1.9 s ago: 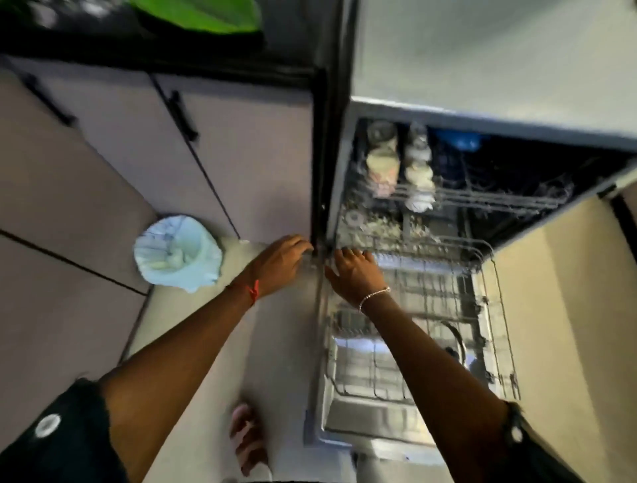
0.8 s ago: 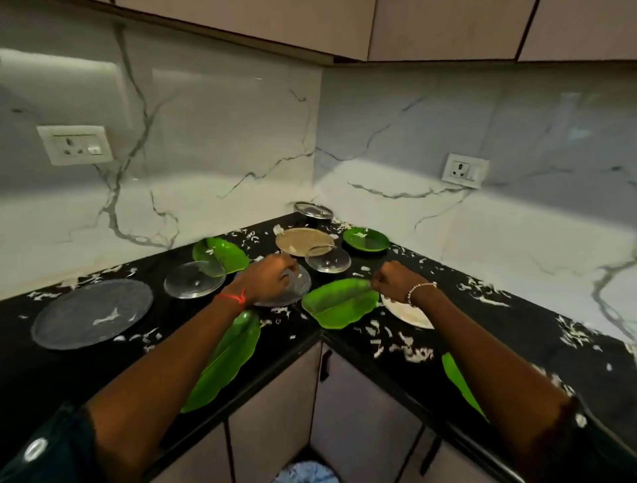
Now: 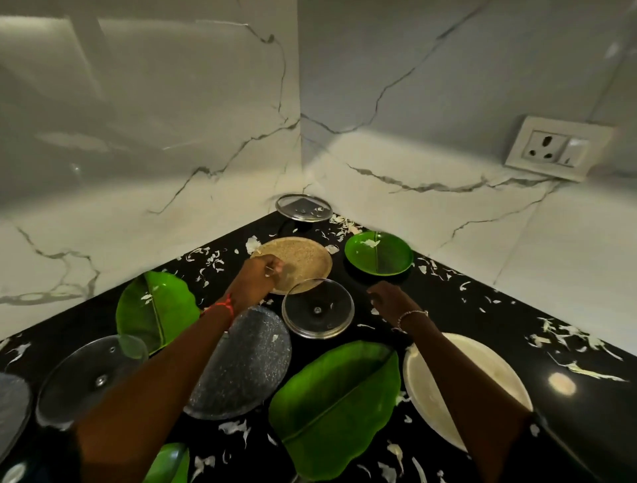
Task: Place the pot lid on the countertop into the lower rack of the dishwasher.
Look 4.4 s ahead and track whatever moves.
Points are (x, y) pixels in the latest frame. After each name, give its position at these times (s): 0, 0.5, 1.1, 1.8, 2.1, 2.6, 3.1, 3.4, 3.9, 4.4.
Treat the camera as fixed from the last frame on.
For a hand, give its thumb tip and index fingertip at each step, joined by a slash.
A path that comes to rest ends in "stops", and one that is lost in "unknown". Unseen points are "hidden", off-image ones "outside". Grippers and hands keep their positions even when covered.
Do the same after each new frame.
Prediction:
large glass pot lid with black knob: (304, 207) (304, 207) (303, 207) (310, 198) (348, 269) outside hidden hidden hidden hidden
left hand: (281, 273)/(285, 270) (296, 221)/(294, 229) (303, 215)/(295, 211) (279, 201)/(288, 185) (301, 262)/(317, 241) outside unknown
right hand: (374, 301)/(368, 294) (350, 296)/(350, 274) (350, 298)/(346, 278) (362, 267)/(362, 262) (384, 299)/(396, 259) outside unknown

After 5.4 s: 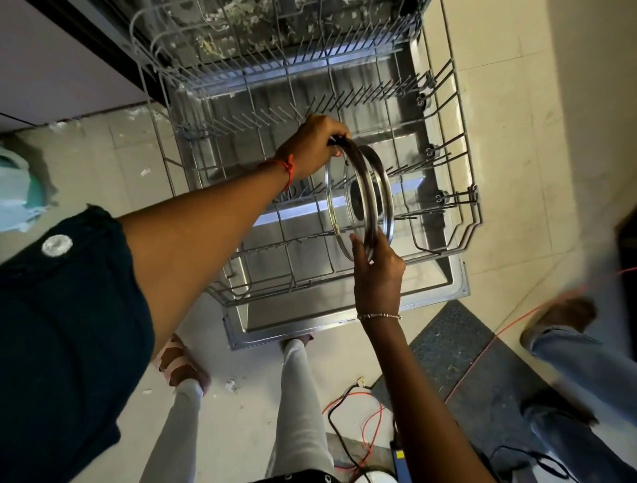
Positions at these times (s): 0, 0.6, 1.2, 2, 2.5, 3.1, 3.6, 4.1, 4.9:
large glass pot lid with black knob: (351, 199) (334, 204) stops
left hand: (337, 148)/(347, 143) (323, 161)/(332, 158) (201, 144)/(214, 115) unknown
right hand: (355, 234)/(362, 228) (347, 235)/(349, 228) (202, 177)/(230, 175) unknown

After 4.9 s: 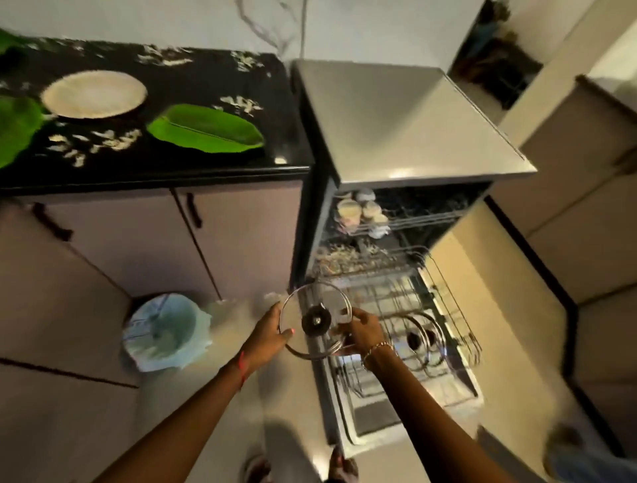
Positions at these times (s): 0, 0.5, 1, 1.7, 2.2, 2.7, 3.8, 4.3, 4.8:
small glass pot lid with black knob: (316, 320) (417, 349) (484, 313) (461, 326) (453, 330) (447, 334) hidden hidden hidden
left hand: (293, 331)/(287, 303) (397, 342)/(386, 323) (458, 293)/(461, 299) (458, 311)/(455, 318) (450, 314)/(441, 317) (444, 318)/(434, 322) (220, 250)/(215, 248) outside outside
right hand: (341, 328)/(336, 318) (434, 365)/(431, 350) (491, 332)/(492, 323) (466, 339)/(468, 330) (455, 343)/(454, 335) (447, 342)/(447, 332) (245, 254)/(262, 264) outside outside

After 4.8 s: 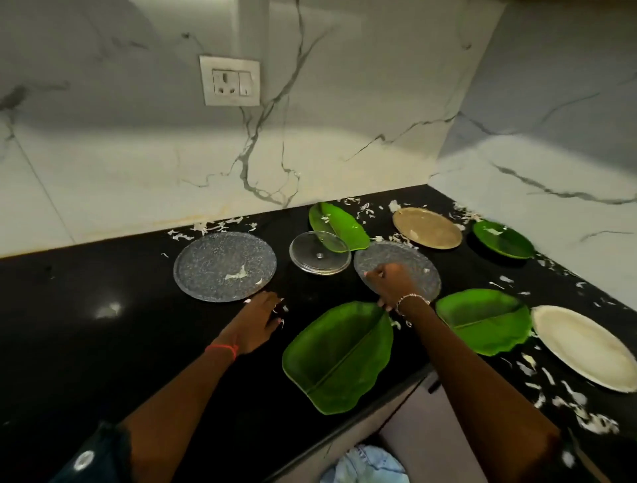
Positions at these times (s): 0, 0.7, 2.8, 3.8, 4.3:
small glass pot lid with black knob: (320, 253) (324, 252) hidden outside hidden
right hand: (365, 275)/(372, 286) (329, 266)/(332, 261) unknown

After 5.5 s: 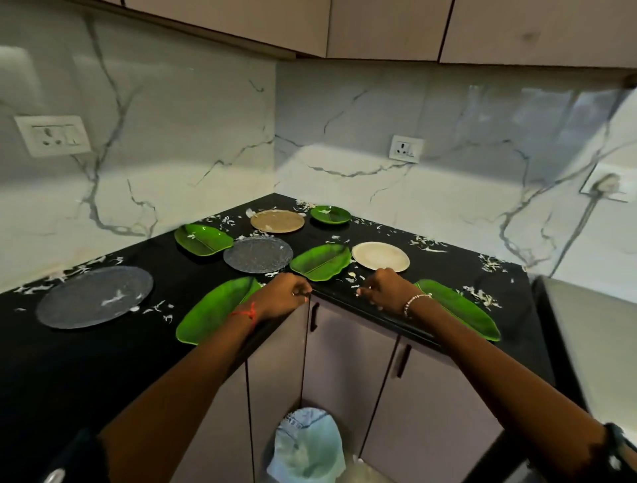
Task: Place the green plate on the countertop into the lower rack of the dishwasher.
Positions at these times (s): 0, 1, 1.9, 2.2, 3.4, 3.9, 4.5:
long green leaf-shaped plate: (458, 309) (449, 320) (473, 307) (509, 401) hidden outside outside
green leaf-shaped plate: (320, 261) (325, 254) (342, 232) (391, 286) outside outside outside
left hand: (302, 297)/(308, 291) (315, 272)/(311, 274) (329, 238)/(323, 217) (369, 284)/(372, 260) outside outside outside
right hand: (359, 289)/(369, 300) (452, 311)/(455, 297) (489, 286)/(500, 280) (533, 380)/(548, 378) unknown

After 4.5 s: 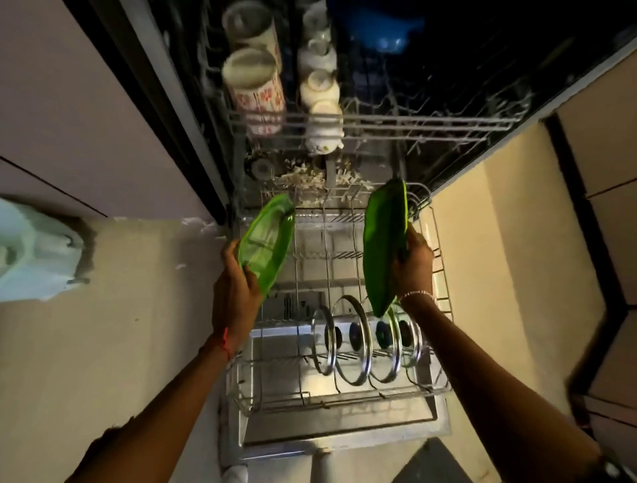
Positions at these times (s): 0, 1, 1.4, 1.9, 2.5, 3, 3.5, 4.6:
long green leaf-shaped plate: (384, 246) (357, 236) (352, 240) (351, 243) (360, 242) stops
green leaf-shaped plate: (267, 244) (277, 247) (276, 251) (279, 255) (303, 270) (417, 218) (383, 229) (375, 225)
left hand: (245, 266)/(234, 236) (264, 267)/(246, 249) (263, 271)/(245, 253) (266, 276)/(248, 260) (276, 264)/(270, 245) (260, 309)/(247, 267) (246, 314)/(242, 276) (240, 318)/(239, 278)
right hand: (397, 248)/(398, 224) (362, 231)/(361, 218) (358, 236)/(356, 223) (351, 236)/(367, 220) (329, 254)/(325, 235) (434, 237)/(430, 241) (391, 243)/(394, 240) (382, 247)/(382, 237)

